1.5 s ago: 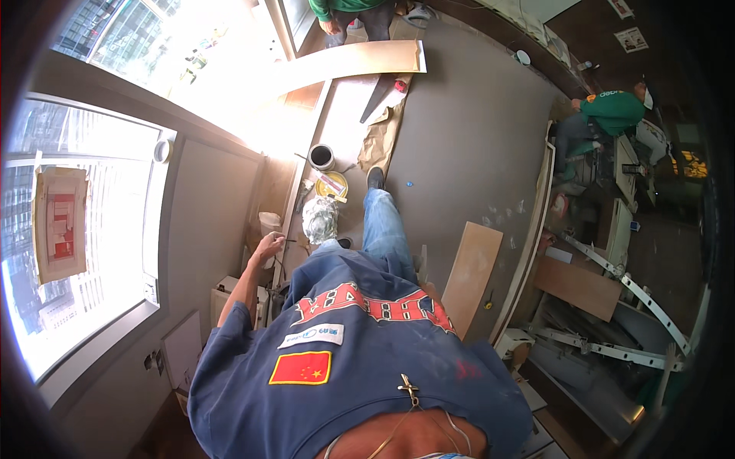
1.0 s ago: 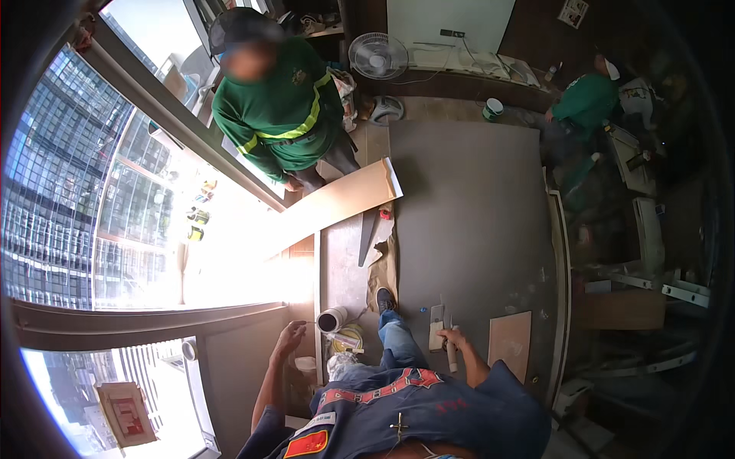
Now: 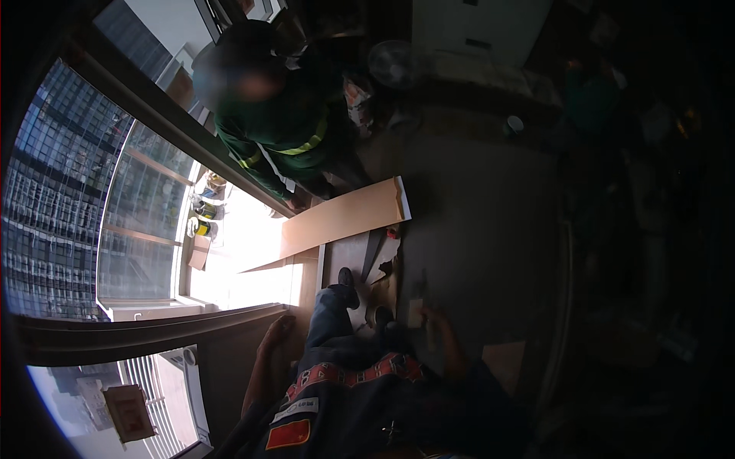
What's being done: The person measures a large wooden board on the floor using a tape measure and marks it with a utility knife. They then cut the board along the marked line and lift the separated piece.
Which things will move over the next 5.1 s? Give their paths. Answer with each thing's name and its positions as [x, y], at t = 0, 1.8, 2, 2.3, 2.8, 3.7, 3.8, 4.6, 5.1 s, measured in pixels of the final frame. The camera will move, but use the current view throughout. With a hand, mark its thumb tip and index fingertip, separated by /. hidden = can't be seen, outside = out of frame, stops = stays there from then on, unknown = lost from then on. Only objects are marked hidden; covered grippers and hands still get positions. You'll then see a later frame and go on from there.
wooden hand plane and long file bunch: [421, 310] [258, 144] [262, 139] [268, 144] [296, 159] [314, 99] [314, 97] [345, 65] [353, 66]
right hand: [437, 318]/[427, 315] [252, 146]/[259, 148] [255, 141]/[262, 144] [264, 144]/[269, 148] [299, 146]/[303, 150] [310, 98]/[314, 101] [309, 94]/[314, 97] [341, 66]/[343, 69] [352, 65]/[354, 69]

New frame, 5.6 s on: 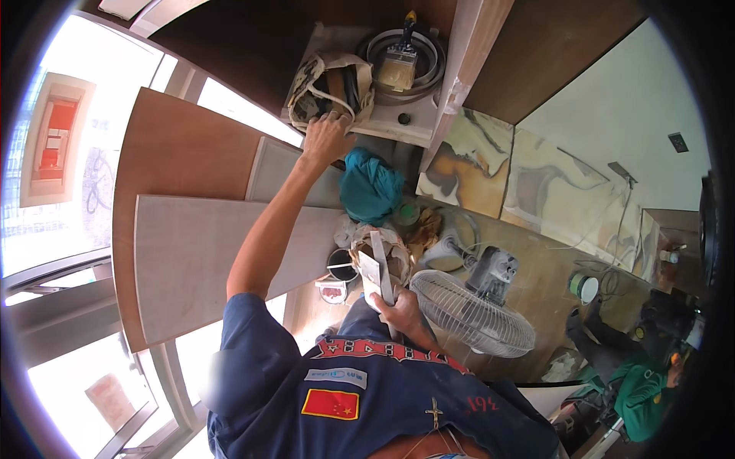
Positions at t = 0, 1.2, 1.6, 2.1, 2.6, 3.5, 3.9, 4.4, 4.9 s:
wooden hand plane and long file bunch: [377, 277] [391, 176] [396, 187] [405, 180] [341, 84] [357, 92] hidden hidden hidden
knife with dark green handle: hidden hidden hidden hidden [228, 85] [303, 205] [331, 236] [316, 208] [473, 313]
beige canvas tool bag: [331, 92] [307, 79] [337, 80] [309, 75] [292, 85] [332, 76] [327, 83] [342, 82] [342, 82]
left hand: [349, 129]/[345, 121] [316, 116]/[319, 112] [345, 106]/[339, 103] [306, 88]/[301, 80] [212, 80]/[207, 81] [264, 234]/[278, 229] [290, 253]/[304, 251] [278, 243]/[291, 244] [407, 315]/[419, 301]
right hand: [375, 295]/[379, 284] [369, 188]/[379, 194] [369, 197]/[379, 208] [382, 189]/[392, 196] [317, 82]/[334, 89] [332, 53]/[345, 44] [332, 62]/[343, 47] [382, 133]/[388, 122] [455, 344]/[459, 323]

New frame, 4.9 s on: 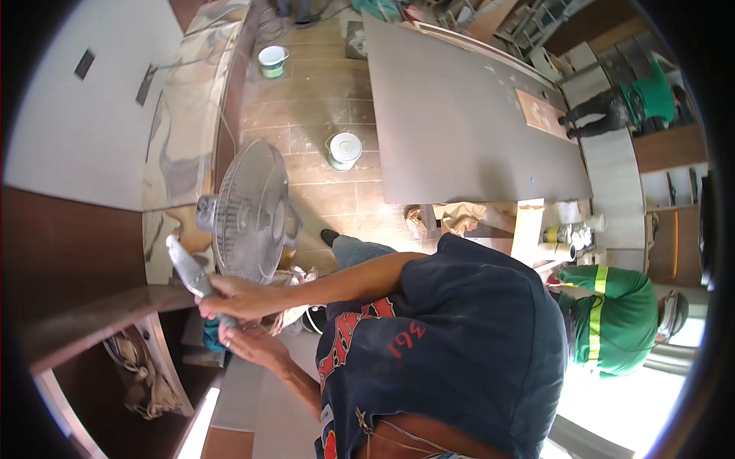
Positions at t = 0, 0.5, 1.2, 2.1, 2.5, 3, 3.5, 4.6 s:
knife with dark green handle: [197, 282] [313, 116] [339, 32] [365, 11] outside [383, 20] [395, 10] [453, 28]
left hand: [226, 333]/[224, 317] [225, 220]/[215, 214] [256, 39]/[250, 41] outside outside outside outside outside
right hand: [205, 306]/[201, 299] [310, 131]/[315, 127] [336, 43]/[345, 37] [359, 10]/[357, 12] outside [381, 19]/[379, 18] [392, 8]/[392, 9] [452, 26]/[451, 27]

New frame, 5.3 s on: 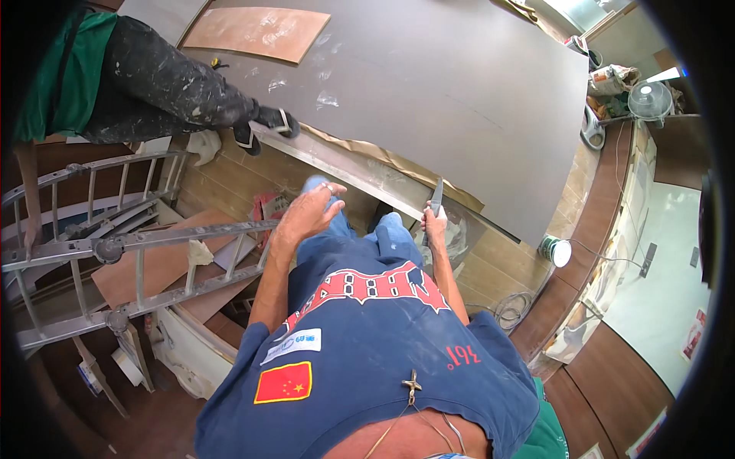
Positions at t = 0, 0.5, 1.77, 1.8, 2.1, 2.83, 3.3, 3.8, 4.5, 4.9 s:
knife with dark green handle: [435, 204] [438, 186] [473, 163] [472, 159] [448, 64] outside outside outside outside outside
left hand: [340, 203]/[341, 189] [345, 150]/[352, 135] [333, 24]/[334, 28] [327, 24]/[328, 28] [304, 18]/[306, 23] [261, 72]/[264, 82] [202, 5]/[207, 8] [241, 40]/[241, 44] [209, 54]/[209, 57] [219, 24]/[219, 26]
right hand: [429, 209]/[429, 204] [430, 189]/[431, 183] [460, 176]/[461, 173] [458, 169]/[458, 168] [458, 105]/[459, 112] outside outside outside outside outside

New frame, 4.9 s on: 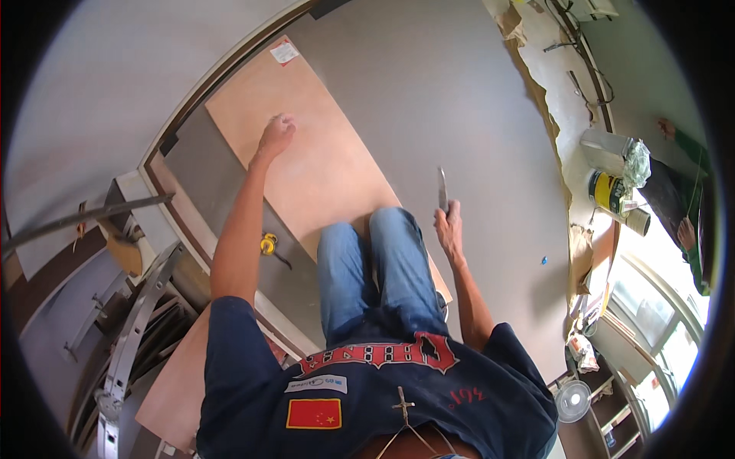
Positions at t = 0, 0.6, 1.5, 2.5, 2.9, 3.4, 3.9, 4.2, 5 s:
knife with dark green handle: [443, 195] [321, 65] [305, 55] [344, 115] [322, 73] [304, 56] [312, 70] [366, 146] [304, 56]
left hand: [290, 124]/[288, 118] [291, 85]/[279, 71] [290, 93]/[279, 75] stops
right hand: [440, 210]/[444, 206] [324, 73]/[332, 73] [308, 63]/[316, 61] [348, 126]/[356, 123] [325, 80]/[333, 79] [307, 64]/[316, 63] [322, 84]/[327, 82] [370, 152]/[376, 148] [308, 64]/[317, 63]

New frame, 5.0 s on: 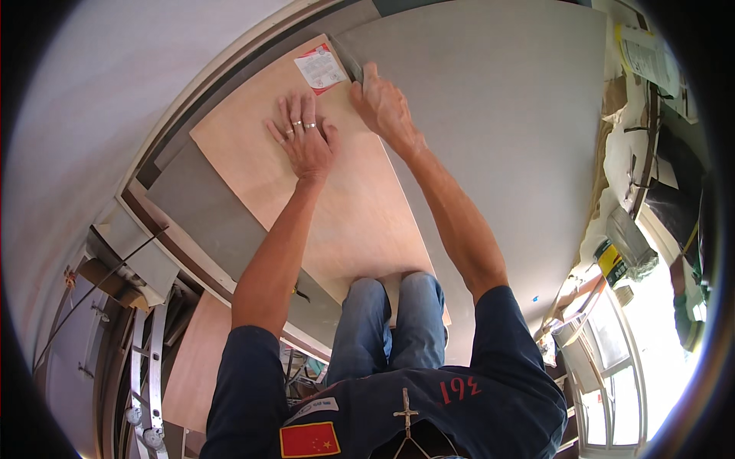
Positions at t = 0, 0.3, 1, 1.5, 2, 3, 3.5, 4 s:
knife with dark green handle: [353, 67] [351, 66] [408, 194] [442, 166] [439, 163] [430, 163] stops
right hand: [359, 85]/[371, 82] [356, 87]/[367, 82] [415, 210]/[422, 205] [427, 191]/[452, 180] [423, 191]/[448, 177] [419, 188]/[443, 175] stops

